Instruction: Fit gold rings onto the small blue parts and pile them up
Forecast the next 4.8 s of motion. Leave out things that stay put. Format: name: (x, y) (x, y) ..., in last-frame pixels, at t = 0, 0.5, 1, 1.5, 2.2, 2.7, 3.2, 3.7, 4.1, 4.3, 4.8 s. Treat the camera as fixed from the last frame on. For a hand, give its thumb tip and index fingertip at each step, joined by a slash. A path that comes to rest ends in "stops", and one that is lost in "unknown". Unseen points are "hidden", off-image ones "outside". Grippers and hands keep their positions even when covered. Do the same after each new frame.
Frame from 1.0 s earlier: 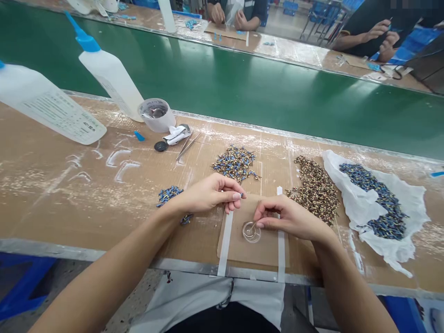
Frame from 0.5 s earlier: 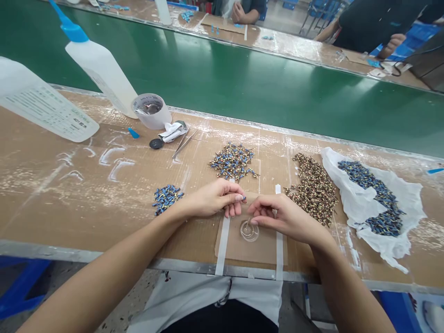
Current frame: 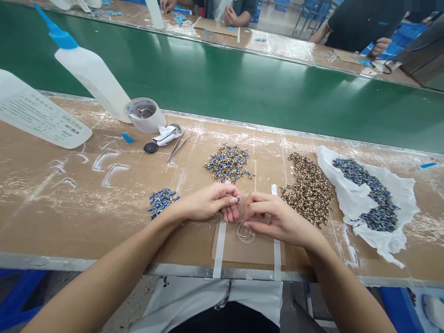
thin wooden glue stick: (246, 223) (253, 221) (251, 197) (249, 198) (249, 199) (248, 201) (256, 215) (280, 215) stops
small gold ring: hidden hidden hidden hidden hidden hidden hidden hidden hidden (284, 182) (279, 174)
left hand: (242, 199)/(241, 209) (245, 202)/(245, 212) (247, 203)/(245, 214) (247, 203)/(246, 214) (245, 210)/(245, 216) (243, 211)/(246, 218) (243, 210)/(248, 216) (243, 206)/(247, 211) (243, 205)/(248, 207) (242, 203)/(250, 201) (240, 200)/(243, 199)
right hand: (247, 227)/(247, 229) (256, 215)/(258, 218) (259, 195)/(259, 197) (256, 199)/(257, 201) (255, 199)/(257, 202) (256, 202)/(257, 205) (263, 212)/(265, 214) (291, 181)/(286, 181) (292, 184)/(286, 183) (292, 184)/(287, 185) (285, 178)/(279, 177)

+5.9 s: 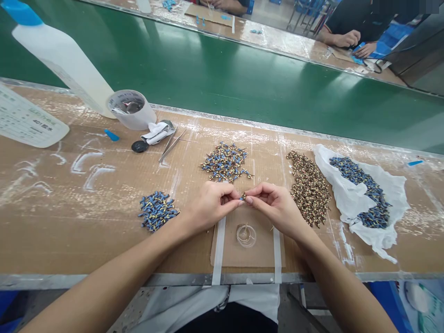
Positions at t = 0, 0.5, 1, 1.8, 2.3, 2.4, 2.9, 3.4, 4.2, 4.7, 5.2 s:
small blue part: (241, 199) (239, 204) (238, 209) (242, 198) (244, 201) (243, 202) (243, 203) (245, 198) (242, 198) (241, 199) (243, 194)
small gold ring: (244, 196) (242, 201) (240, 207) (245, 195) (246, 198) (245, 199) (246, 197) (247, 195) (245, 195) (246, 193) (246, 191)
left hand: (241, 201)/(237, 206) (240, 208)/(234, 213) (236, 210)/(231, 216) (242, 202)/(234, 212) (243, 205)/(232, 215) (243, 206)/(233, 216) (242, 208)/(234, 217) (245, 201)/(239, 210) (242, 200)/(237, 212) (241, 203)/(235, 216) (243, 197)/(236, 210)
right hand: (246, 200)/(246, 198) (244, 208)/(245, 208) (241, 212)/(245, 213) (247, 198)/(249, 199) (247, 197)/(254, 212) (246, 198)/(253, 212) (242, 202)/(252, 214) (246, 192)/(254, 207) (246, 193)/(245, 210) (241, 199)/(242, 213) (250, 188)/(252, 209)

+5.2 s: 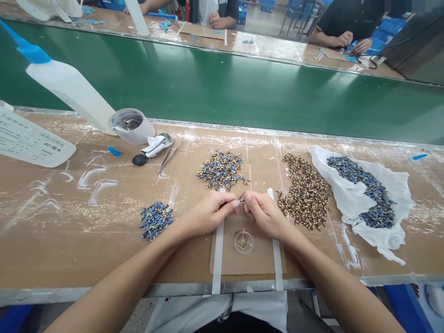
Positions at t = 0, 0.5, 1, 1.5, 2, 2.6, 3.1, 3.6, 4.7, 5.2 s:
thin wooden glue stick: (243, 236) (242, 235) (242, 236) (242, 237) (243, 238) (240, 239) (243, 237) (251, 204) (245, 207) (245, 208)
small blue part: (239, 201) (198, 175) hidden hidden hidden hidden hidden hidden hidden hidden
small gold ring: (242, 198) (200, 176) hidden hidden hidden hidden hidden hidden hidden hidden
small blue part: hidden hidden hidden (163, 214) (216, 203) (230, 203) (235, 204) (239, 209) stops
left hand: (239, 204)/(233, 217) (198, 177)/(197, 179) (159, 210)/(153, 210) (165, 213)/(155, 217) (221, 207)/(215, 205) (235, 207)/(234, 205) (239, 208)/(239, 208) (243, 212)/(243, 211) stops
right hand: (245, 195)/(249, 215) (240, 206)/(258, 219) (240, 206)/(248, 222) (240, 206)/(247, 222) (243, 233)/(244, 231) (241, 240)/(244, 239) (244, 232)/(246, 234) (259, 198)/(262, 202) (251, 204)/(254, 208) (251, 205)/(255, 210)

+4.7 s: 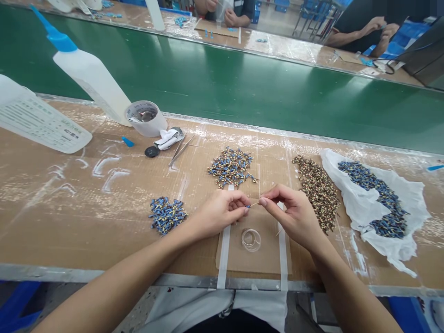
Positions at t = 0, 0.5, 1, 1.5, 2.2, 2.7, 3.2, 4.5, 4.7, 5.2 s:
thin wooden glue stick: (255, 203) (255, 204) (255, 234) (285, 222) (283, 218) (282, 215) (286, 215) hidden hidden hidden
small blue part: (248, 208) (247, 208) (247, 209) (247, 206) (248, 201) (248, 199) (248, 196) (245, 193) (246, 192) (246, 196)
small gold ring: hidden hidden hidden hidden hidden hidden (272, 177) (250, 193) stops
right hand: (262, 201)/(264, 205) (261, 202)/(265, 208) (262, 228)/(263, 233) (299, 175)/(294, 174) (303, 166)/(297, 166) (318, 157)/(311, 156) (272, 177)/(273, 173) (253, 195)/(253, 195) (252, 196)/(253, 197) (252, 198)/(254, 199)

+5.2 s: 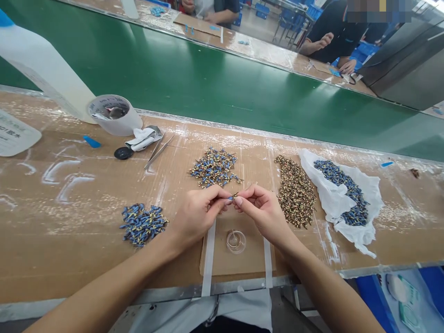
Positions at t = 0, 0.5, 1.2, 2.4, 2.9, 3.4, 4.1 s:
small blue part: (230, 199) (230, 203) (228, 207) (233, 205) (234, 209) (235, 204) (234, 205)
small gold ring: (234, 197) (233, 200) (230, 203) (236, 203) stops
left hand: (228, 200)/(232, 201) (225, 204)/(224, 209) (222, 207)/(221, 214) (233, 209)/(225, 222) (231, 215)/(224, 225) (233, 209)/(228, 219) (234, 208)/(226, 221)
right hand: (236, 201)/(239, 202) (235, 205)/(238, 208) (231, 208)/(237, 210) (238, 202)/(240, 216) (234, 208)/(244, 219) (236, 201)/(242, 214) (237, 200)/(245, 217)

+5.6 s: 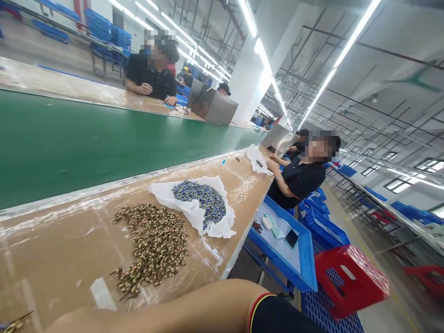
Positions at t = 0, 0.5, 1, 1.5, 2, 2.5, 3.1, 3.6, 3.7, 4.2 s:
pile of assembled blue parts with gold rings: outside outside outside outside outside outside outside outside outside (14, 179)

